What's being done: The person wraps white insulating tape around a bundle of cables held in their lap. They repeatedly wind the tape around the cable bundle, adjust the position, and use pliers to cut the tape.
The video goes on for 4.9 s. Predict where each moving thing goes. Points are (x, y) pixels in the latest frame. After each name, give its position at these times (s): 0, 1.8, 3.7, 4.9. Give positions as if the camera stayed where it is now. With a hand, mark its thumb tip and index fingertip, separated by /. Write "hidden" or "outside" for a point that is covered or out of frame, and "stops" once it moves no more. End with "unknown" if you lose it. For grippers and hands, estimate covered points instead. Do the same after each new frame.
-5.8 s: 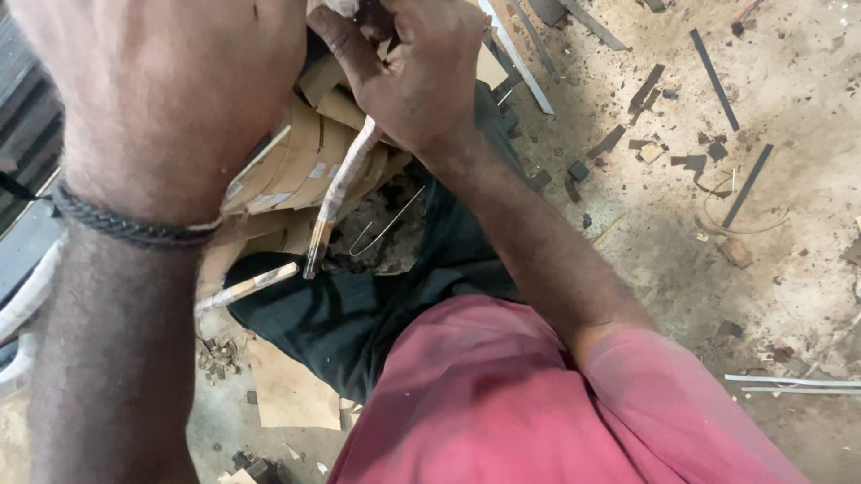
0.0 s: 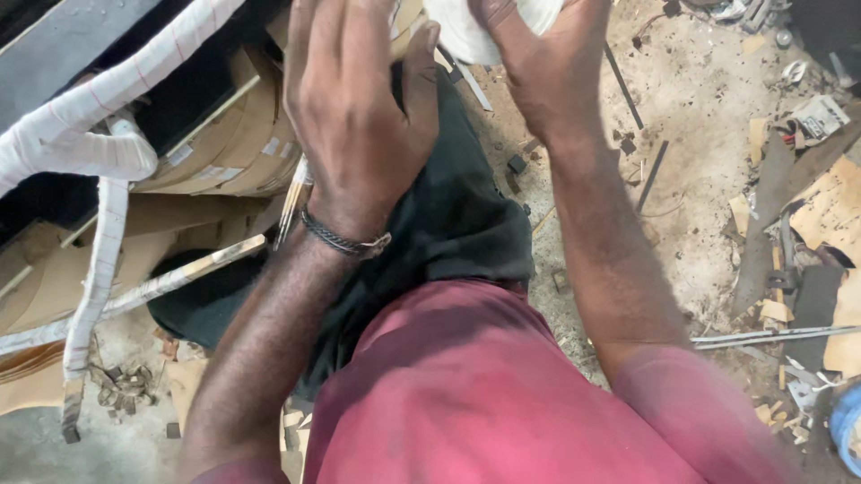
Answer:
roll of white insulating tape: (492, 13) outside outside (483, 15)
left hand: (426, 20)/outside outside outside outside

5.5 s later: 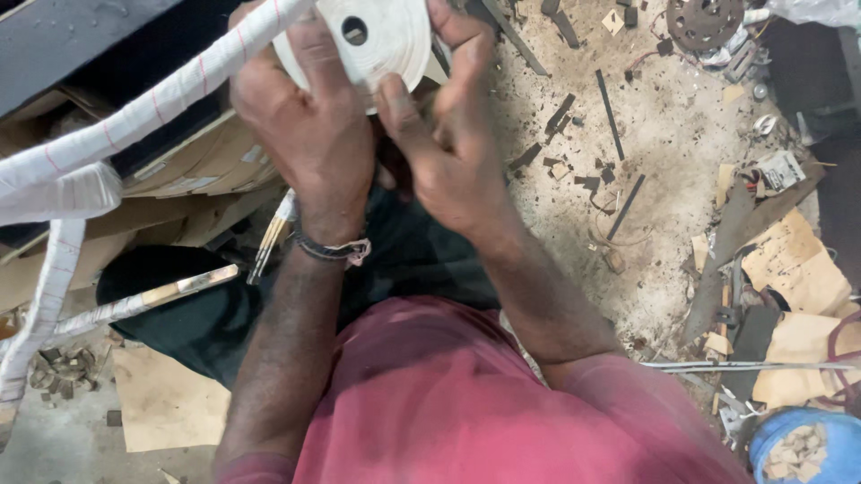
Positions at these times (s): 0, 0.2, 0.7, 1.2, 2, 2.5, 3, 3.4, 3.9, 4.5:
roll of white insulating tape: (354, 34) (371, 7) outside outside outside (522, 20) (427, 12) outside outside outside
left hand: (322, 15)/(335, 33) outside outside unknown
right hand: (392, 77)/(425, 10) outside/(547, 2) unknown

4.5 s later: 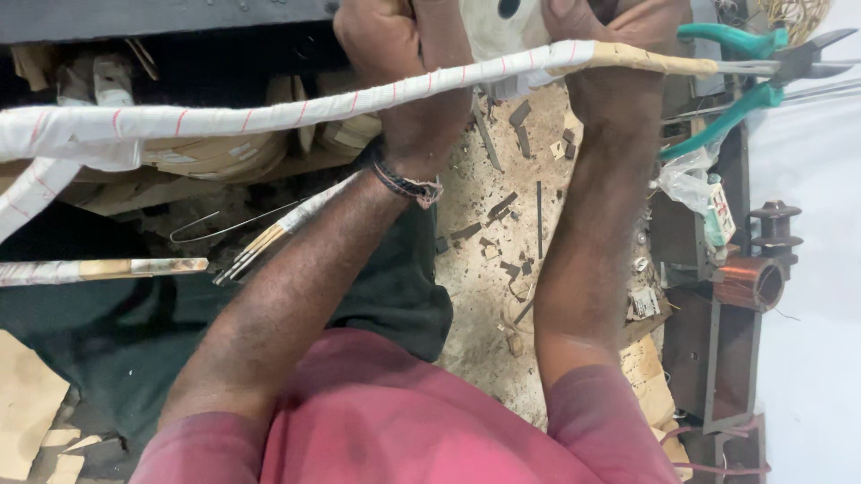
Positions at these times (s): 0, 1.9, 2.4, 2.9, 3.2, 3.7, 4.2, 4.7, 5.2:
roll of white insulating tape: (507, 13) (471, 85) (460, 47) (464, 27) (475, 12) outside (636, 101) (630, 120) (570, 116)
left hand: outside/(428, 2) (466, 69)/(454, 51) (427, 1)/(403, 2) outside (499, 83)/(426, 2) (530, 30)/outside (548, 87)/(558, 38) (559, 88)/(565, 34) (590, 140)/(551, 121)
right hand: outside (577, 146)/(555, 113) unknown

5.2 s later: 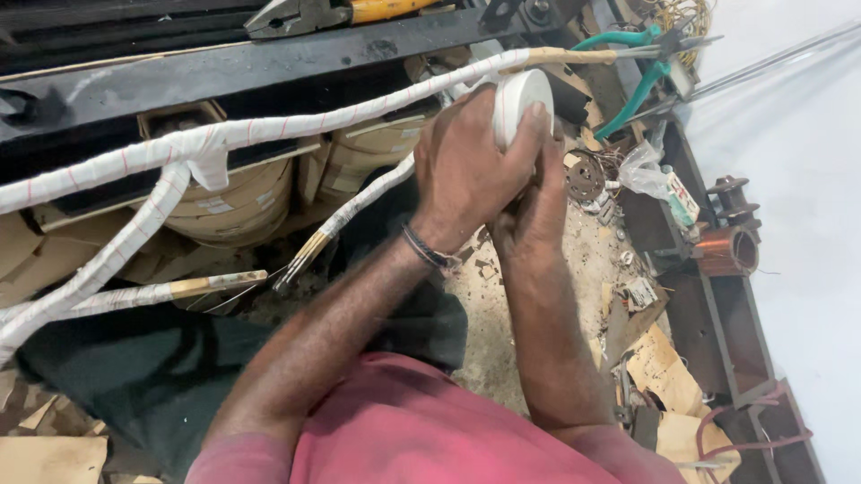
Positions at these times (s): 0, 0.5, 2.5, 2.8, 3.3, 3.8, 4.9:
roll of white insulating tape: (522, 110) (488, 125) (523, 33) (531, 57) (546, 91) (534, 120) (445, 113)
left hand: (540, 117)/(510, 116) (480, 122)/(464, 110) (549, 76)/(521, 3) (539, 92)/(520, 42) (529, 127)/(518, 66) (564, 126)/(522, 123) (424, 87)/(426, 83)
right hand: (558, 131)/(520, 108) (504, 144)/(523, 117) unknown

